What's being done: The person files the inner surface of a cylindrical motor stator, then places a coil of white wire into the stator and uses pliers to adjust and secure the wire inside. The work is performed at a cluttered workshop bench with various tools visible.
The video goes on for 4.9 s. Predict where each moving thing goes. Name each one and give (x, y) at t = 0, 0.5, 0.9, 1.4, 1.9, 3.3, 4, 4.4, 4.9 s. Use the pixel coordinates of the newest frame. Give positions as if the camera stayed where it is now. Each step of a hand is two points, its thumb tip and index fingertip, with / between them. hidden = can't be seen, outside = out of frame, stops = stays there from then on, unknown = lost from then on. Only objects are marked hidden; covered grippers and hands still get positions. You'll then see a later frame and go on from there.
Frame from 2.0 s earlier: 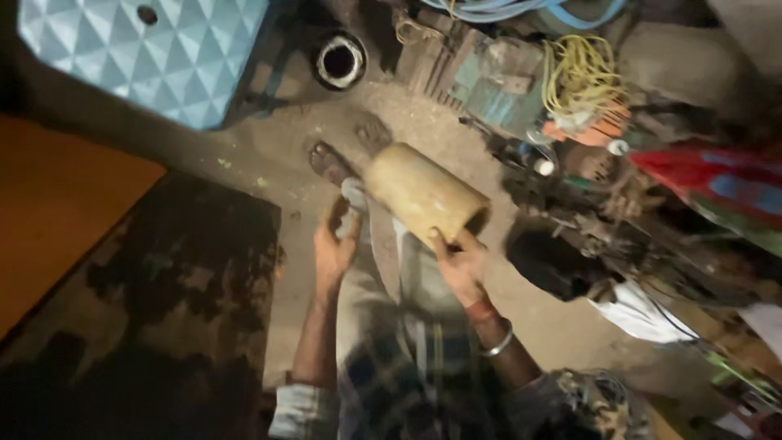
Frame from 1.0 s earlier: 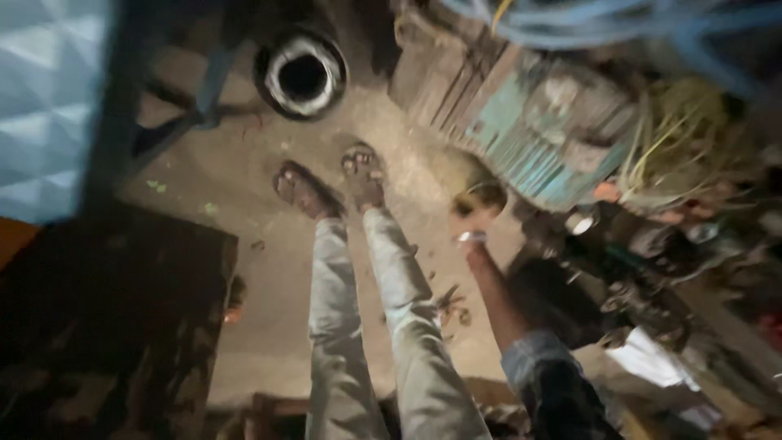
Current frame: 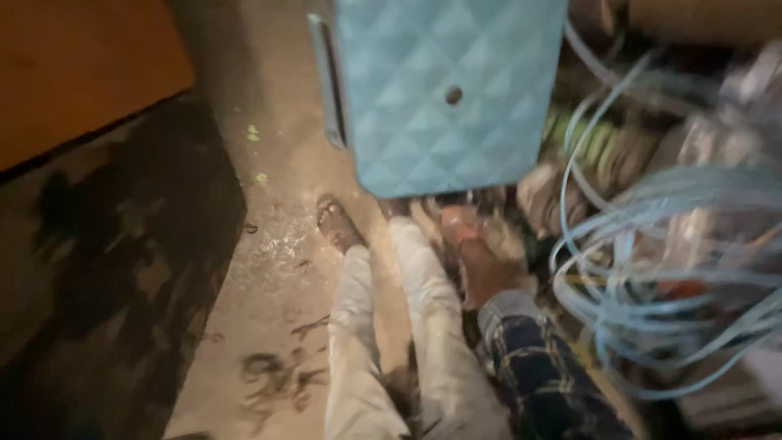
green motor stator with white wire windings: (453, 267) (454, 334) hidden hidden hidden hidden hidden hidden hidden
left hand: (252, 375)/(247, 366) outside outside outside unknown
right hand: (430, 228)/(437, 206) (455, 393)/(477, 329) unknown

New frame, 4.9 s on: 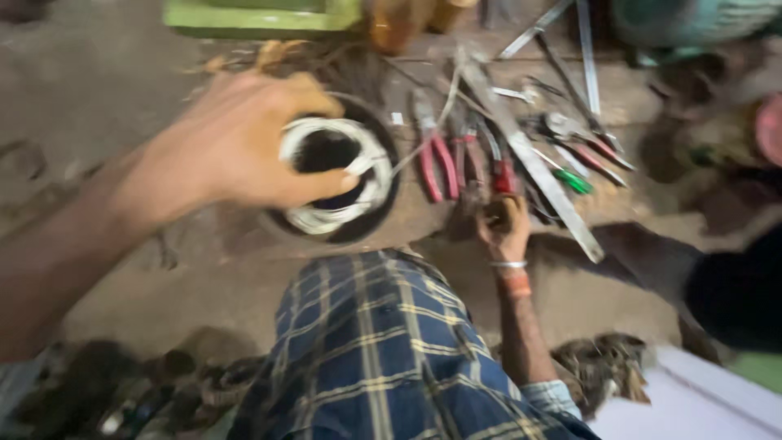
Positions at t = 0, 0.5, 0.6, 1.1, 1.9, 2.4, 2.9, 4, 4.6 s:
green motor stator with white wire windings: (330, 169) (330, 172) (331, 170) (338, 171) (313, 185) (304, 212) stops
long cable cutters with red and bare metal handles: (580, 141) (580, 141) (580, 141) (596, 141) (582, 72) (368, 176) (383, 218) (434, 273) (430, 248)
left hand: (341, 185)/(334, 121) (361, 122)/(306, 118) (345, 107)/(299, 120) (365, 157)/(329, 137) (269, 125)/(296, 108) (332, 184)/(321, 91) (373, 301)/(382, 146) (462, 246)/(396, 146) (405, 215)/(394, 156)
right hand: (482, 206)/(494, 205) (601, 177)/(616, 153) (595, 178)/(607, 161) (642, 172)/(648, 160) outside/(766, 191) (600, 356)/(479, 311) (424, 383)/(420, 341) outside/(542, 204) (590, 316)/(562, 288)

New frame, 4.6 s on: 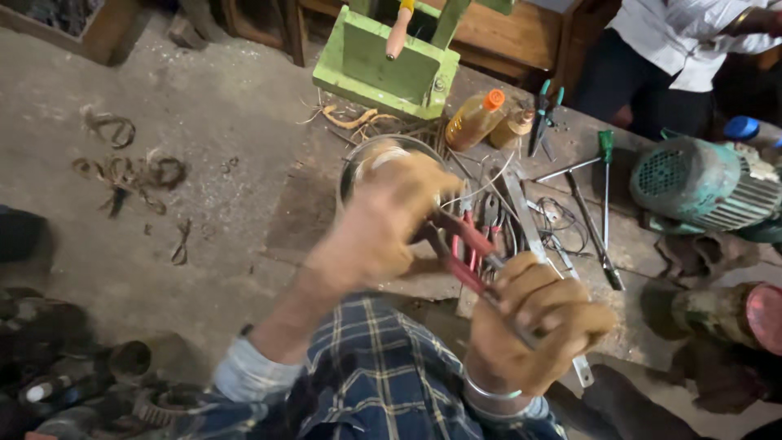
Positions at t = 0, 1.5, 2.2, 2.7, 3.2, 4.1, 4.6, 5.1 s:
green motor stator with white wire windings: (386, 181) (404, 183) (399, 191) (401, 187) (391, 183) (402, 191) (395, 192) (394, 193)
long cable cutters with red and bare metal handles: (462, 251) (430, 264) (479, 255) (482, 239) (460, 252) stops
left hand: (442, 239)/(451, 189) (401, 248)/(374, 198) (395, 172)/(368, 189) (404, 202)/(378, 196) (382, 177)/(361, 190) (396, 228)/(400, 156) (399, 207)/(395, 177) (402, 212)/(398, 198)
right hand: (572, 335)/(554, 316) (468, 330)/(430, 304) (470, 294)/(485, 279) (479, 249)/(503, 228) (402, 186)/(466, 93) (409, 232)/(450, 132) (445, 213)/(464, 173) (478, 290)/(490, 275)

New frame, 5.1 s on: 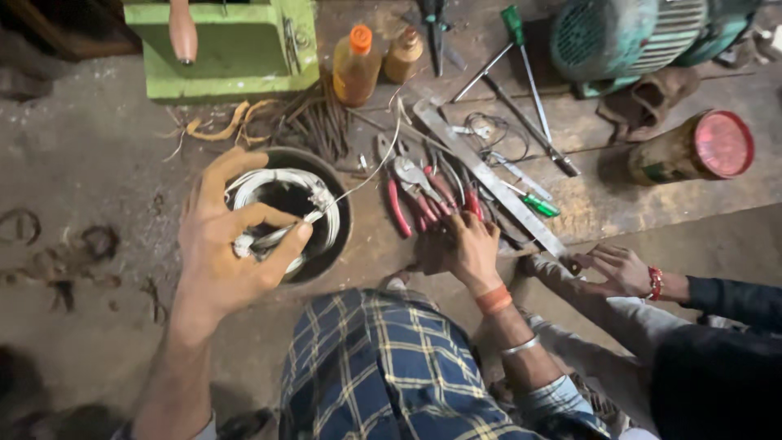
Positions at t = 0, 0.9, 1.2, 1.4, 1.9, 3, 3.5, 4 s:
green motor stator with white wire windings: (283, 218) (294, 212) (276, 226) (270, 226) (270, 226) (270, 226) (270, 226) (289, 214)
long cable cutters with red and bare metal handles: (424, 189) (445, 160) (427, 186) (346, 214) (326, 289) (387, 303) (575, 228) (472, 198)
left hand: (305, 231)/(293, 218) (294, 212)/(292, 214) (253, 232)/(263, 203) (211, 224)/(225, 149) (323, 317)/(343, 213) (416, 229)/(404, 215) (270, 204)/(229, 148) (309, 298)/(308, 214)
right hand: (442, 238)/(447, 218) (592, 168)/(534, 160) (712, 352)/(600, 324) (584, 367)/(482, 344) outside/(384, 370) (434, 404)/(485, 272) (688, 307)/(695, 274) (581, 204)/(554, 217)

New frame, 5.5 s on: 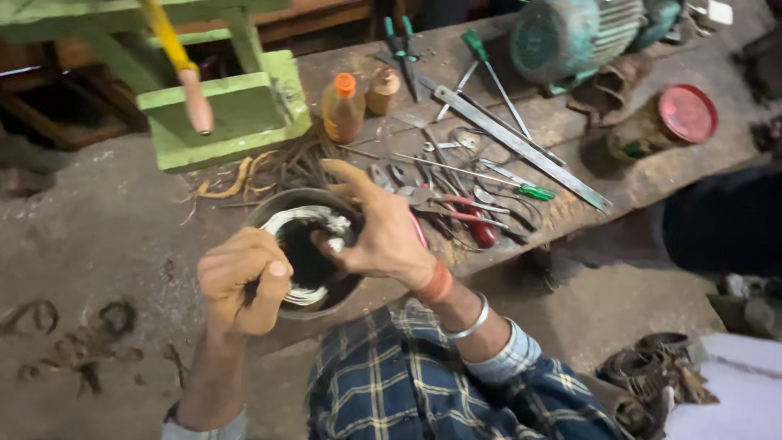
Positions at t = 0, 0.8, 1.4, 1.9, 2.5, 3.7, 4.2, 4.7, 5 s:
green motor stator with white wire windings: (305, 253) (309, 264) (334, 229) (332, 233) (350, 230) stops
left hand: (280, 261)/(278, 278) (230, 257)/(261, 216) (336, 282)/(311, 247) (310, 253)/(311, 251) (301, 259)/(296, 254) (339, 243)/(320, 198) (348, 235)/(329, 229) (352, 238)/(308, 181) (362, 283)/(294, 179)
right hand: (317, 241)/(332, 162) (343, 252)/(331, 202) (402, 189)/(370, 165) (369, 248)/(362, 204) (403, 223)/(386, 179) (384, 218)/(390, 170) (457, 239)/(464, 228) (481, 225)/(472, 205) (481, 211)/(488, 201)

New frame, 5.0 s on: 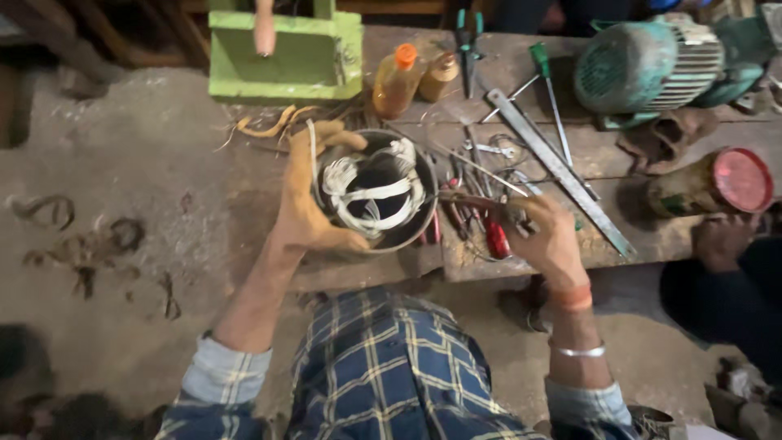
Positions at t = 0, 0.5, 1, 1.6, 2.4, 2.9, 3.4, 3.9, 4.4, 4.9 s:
long cable cutters with red and bare metal handles: (474, 202) (451, 200) (444, 190) (419, 255) (522, 267) (471, 259) (526, 272) (519, 258) (414, 275) (391, 280)
left hand: (371, 241)/(335, 123) (363, 199)/(361, 153) (339, 180)/(355, 174) (430, 253)/(431, 88) (459, 227)/(417, 153) (455, 220)/(416, 158) (465, 231)/(431, 178) (458, 278)/(451, 221) (355, 211)/(370, 159) (350, 210)/(355, 168)
right hand: (503, 218)/(512, 211) (544, 183)/(504, 207) (710, 376)/(576, 324) (513, 341)/(459, 306) (433, 306)/(455, 191) (433, 227)/(446, 162) (486, 277)/(500, 257) (564, 337)/(505, 321) (460, 304)/(398, 297) (389, 339)/(374, 333)

